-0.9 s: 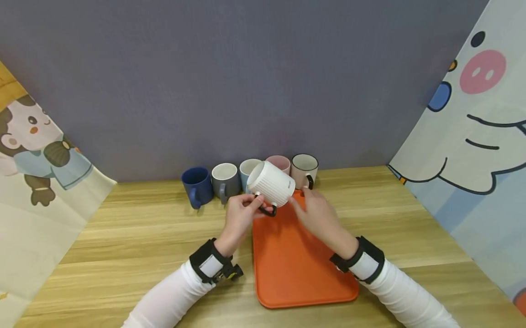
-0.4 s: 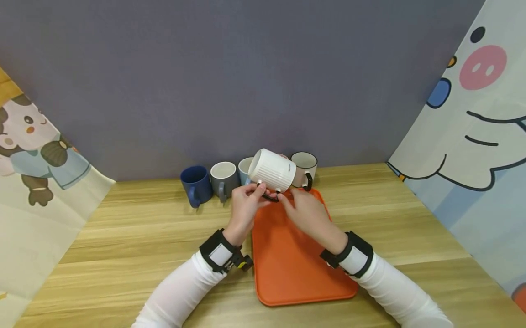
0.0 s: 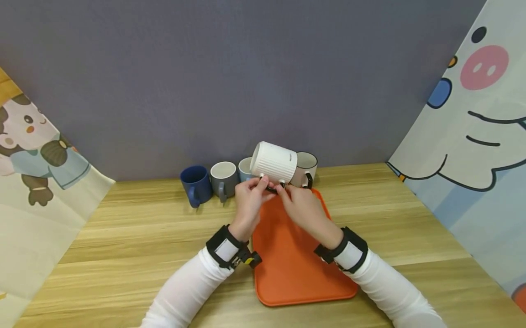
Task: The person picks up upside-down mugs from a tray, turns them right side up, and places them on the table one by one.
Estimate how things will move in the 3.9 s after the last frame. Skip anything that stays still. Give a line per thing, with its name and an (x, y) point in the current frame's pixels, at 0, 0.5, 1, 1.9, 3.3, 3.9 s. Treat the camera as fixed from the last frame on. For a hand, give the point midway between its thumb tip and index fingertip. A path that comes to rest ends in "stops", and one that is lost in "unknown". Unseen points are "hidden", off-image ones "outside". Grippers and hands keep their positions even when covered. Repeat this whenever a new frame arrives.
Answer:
white ribbed mug with black rim and handle: (274, 163) (274, 160) (273, 160) (268, 161) (283, 153) (301, 149)
left hand: (272, 180) (273, 178) (273, 178) (276, 182) (283, 186) (275, 190)
right hand: (283, 194) (282, 190) (281, 186) (286, 179) (302, 166) (317, 161)

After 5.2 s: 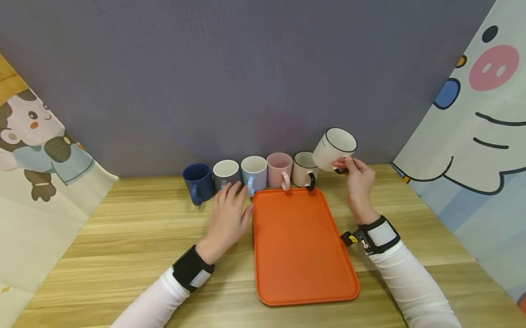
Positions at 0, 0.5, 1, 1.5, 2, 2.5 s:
white ribbed mug with black rim and handle: (334, 150) (340, 152) (342, 155) (338, 162) (335, 167) (333, 170)
left hand: (250, 198) (238, 199) (227, 200) (219, 200) (213, 200) (211, 199)
right hand: (347, 157) (352, 157) (353, 160) (349, 165) (344, 169) (342, 172)

